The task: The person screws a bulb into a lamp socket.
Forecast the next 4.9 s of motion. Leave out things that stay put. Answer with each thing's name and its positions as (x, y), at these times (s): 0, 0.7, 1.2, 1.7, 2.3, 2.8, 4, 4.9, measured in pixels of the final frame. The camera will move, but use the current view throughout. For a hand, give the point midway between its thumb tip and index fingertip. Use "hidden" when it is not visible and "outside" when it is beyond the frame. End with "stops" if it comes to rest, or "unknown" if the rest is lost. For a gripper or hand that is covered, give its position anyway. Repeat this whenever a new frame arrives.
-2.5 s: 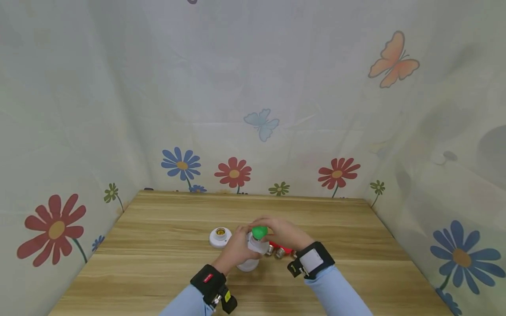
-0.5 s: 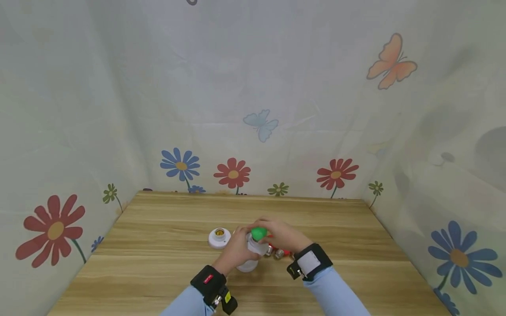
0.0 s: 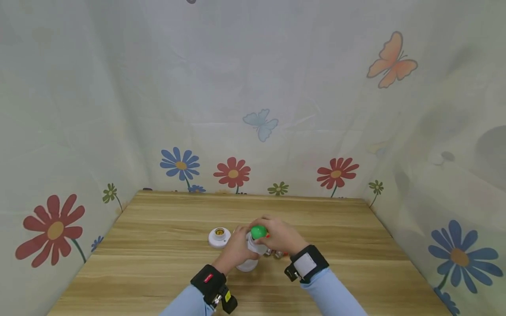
green light bulb: (259, 232) (256, 232) (252, 231) (234, 217) (181, 211) (182, 220) stops
white lamp socket: (256, 245) (255, 244) (252, 243) (235, 230) (185, 220) (185, 229) stops
left hand: (262, 238) (259, 239) (256, 238) (239, 226) (191, 217) (190, 227) unknown
right hand: (256, 233) (287, 197) (310, 223) (311, 235) (309, 237) stops

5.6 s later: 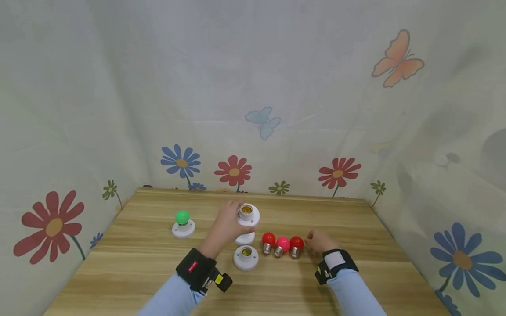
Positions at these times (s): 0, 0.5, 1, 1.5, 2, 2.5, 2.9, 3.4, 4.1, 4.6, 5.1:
white lamp socket: (247, 214) (247, 222) (246, 225) (248, 226) (254, 228) (253, 230) stops
red light bulb: (296, 246) (296, 246) (297, 246) (298, 231) (255, 205) (253, 216) stops
left hand: (254, 214) (253, 221) (252, 224) (253, 225) (260, 226) stops
right hand: (309, 239) (308, 237) (299, 238) (297, 224) (259, 203) (255, 215) stops

